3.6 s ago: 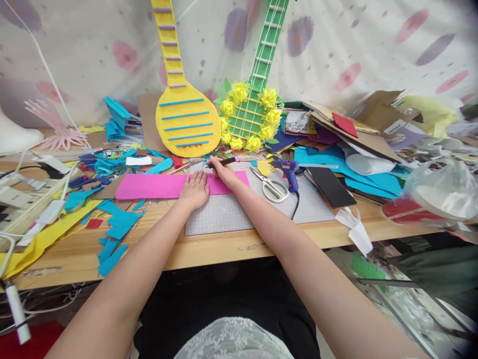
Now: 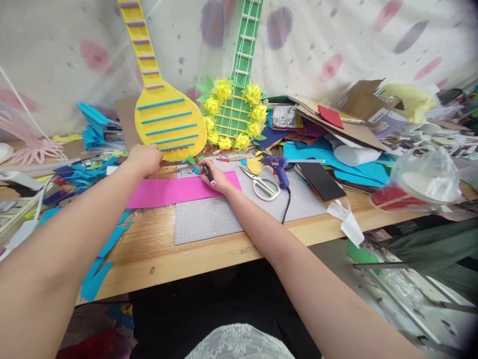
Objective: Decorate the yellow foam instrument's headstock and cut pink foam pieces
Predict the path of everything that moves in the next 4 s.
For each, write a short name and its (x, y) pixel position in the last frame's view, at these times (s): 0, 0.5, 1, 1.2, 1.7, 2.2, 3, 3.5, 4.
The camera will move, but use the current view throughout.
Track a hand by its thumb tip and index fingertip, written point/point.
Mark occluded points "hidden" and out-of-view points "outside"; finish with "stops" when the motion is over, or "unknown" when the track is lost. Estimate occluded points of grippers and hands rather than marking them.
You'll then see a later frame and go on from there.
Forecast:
black marker pen: (209, 174) (209, 173) (210, 171) (213, 166) (219, 162) (222, 163) (224, 161) (220, 163) (217, 162)
metal ruler: hidden hidden (133, 115) (179, 160) (202, 176) (209, 169) (212, 169) (203, 181) (193, 194)
left hand: (158, 164)/(158, 162) (140, 138)/(142, 137) (139, 143)/(139, 137) (180, 169)/(182, 165) (206, 186)/(205, 175) (206, 169)/(207, 171) (169, 177)/(166, 169) unknown
right hand: (203, 177)/(198, 166) (203, 177)/(199, 164) (204, 176)/(201, 163) (206, 171)/(206, 159) (208, 164)/(215, 154) (209, 166)/(219, 154) (212, 164)/(222, 154) (207, 166)/(215, 156) (207, 168)/(214, 156)

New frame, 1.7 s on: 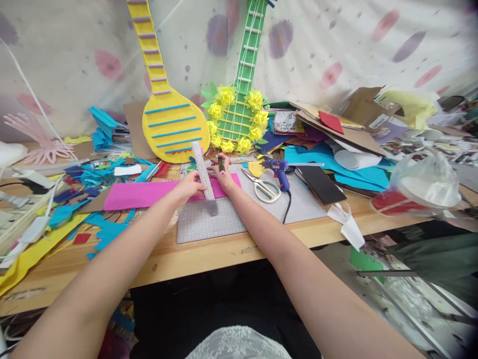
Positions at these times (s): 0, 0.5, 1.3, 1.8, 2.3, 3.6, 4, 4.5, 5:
metal ruler: (205, 177) (212, 171) (214, 171) (205, 183) (196, 195) (206, 203) (189, 197) (203, 200) (201, 201)
left hand: (209, 187)/(208, 177) (209, 171)/(210, 173) (173, 178)/(170, 170) unknown

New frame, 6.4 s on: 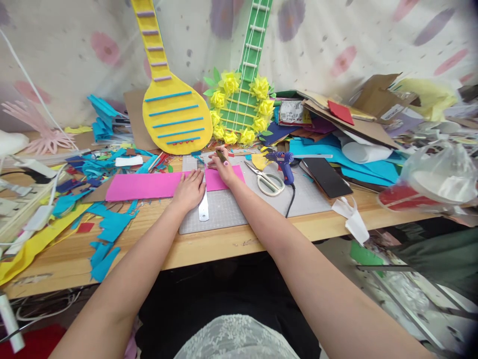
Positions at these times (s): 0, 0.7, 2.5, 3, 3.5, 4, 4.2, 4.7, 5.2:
black marker pen: (221, 157) (222, 157) (137, 157) (222, 158) (227, 157) (220, 160) stops
metal ruler: (203, 193) hidden (200, 169) (204, 194) stops
right hand: (211, 156)/(216, 149) (211, 156)/(215, 150) (127, 163)/(132, 165) (207, 159)/(207, 162) (214, 158)/(213, 163) (209, 163)/(210, 165) stops

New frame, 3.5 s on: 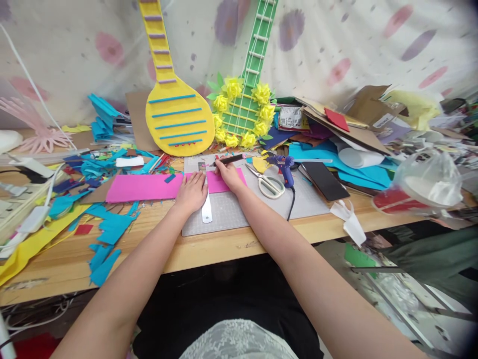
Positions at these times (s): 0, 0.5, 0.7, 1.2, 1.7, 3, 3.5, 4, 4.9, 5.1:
right hand: (216, 160)/(215, 165) (212, 165)/(213, 166) (210, 165)/(211, 167) (210, 165)/(211, 167) (209, 165)/(212, 168) (210, 167)/(213, 170) (211, 166)/(213, 170) (210, 168)/(214, 171) (213, 176)/(216, 178) (212, 177)/(215, 180)

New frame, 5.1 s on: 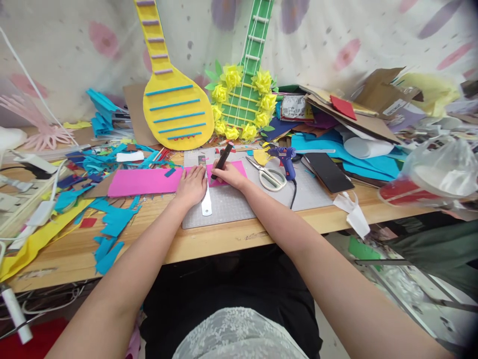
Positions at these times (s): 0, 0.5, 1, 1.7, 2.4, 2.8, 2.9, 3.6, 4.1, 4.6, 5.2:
black marker pen: (223, 159) (224, 158) (223, 157) (224, 159) (224, 161) (223, 163) (223, 163) (223, 162) (222, 163) (216, 153) (225, 139)
right hand: (211, 171)/(215, 173) (211, 167)/(215, 170) (211, 167)/(214, 170) (211, 165)/(215, 168) (211, 170)/(216, 173) (210, 172)/(215, 174) (210, 172)/(215, 174) (210, 173)/(215, 175) (211, 175)/(214, 177) (205, 165)/(209, 169) (210, 143)/(212, 148)

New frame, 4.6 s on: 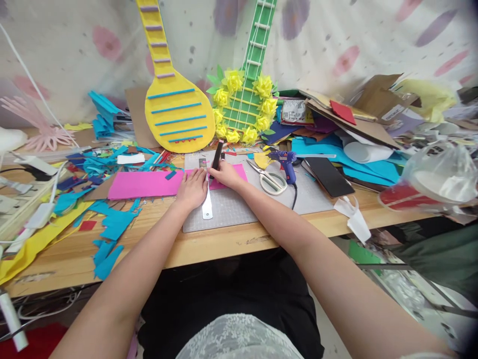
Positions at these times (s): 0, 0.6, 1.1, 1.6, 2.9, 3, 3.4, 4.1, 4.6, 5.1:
black marker pen: (217, 157) (226, 142) (223, 168) (219, 177) (221, 176) (220, 176) (230, 154) (230, 151) (230, 151) hidden
metal ruler: (206, 191) (206, 192) (206, 191) hidden (206, 191) (206, 191) (205, 191) (190, 190) (179, 190) (174, 192)
pink foam strip: (177, 182) (177, 182) (177, 182) (177, 182) (177, 182) (177, 182) (177, 182) (177, 182) (177, 182) (187, 180)
right hand: (206, 168)/(210, 172) (212, 146)/(213, 151) (218, 169)/(214, 164) (217, 179)/(212, 171) (220, 175)/(213, 166) (221, 174)/(214, 166) (237, 159)/(234, 150) (218, 167)/(218, 164) (218, 174)/(218, 168) (220, 169)/(218, 162)

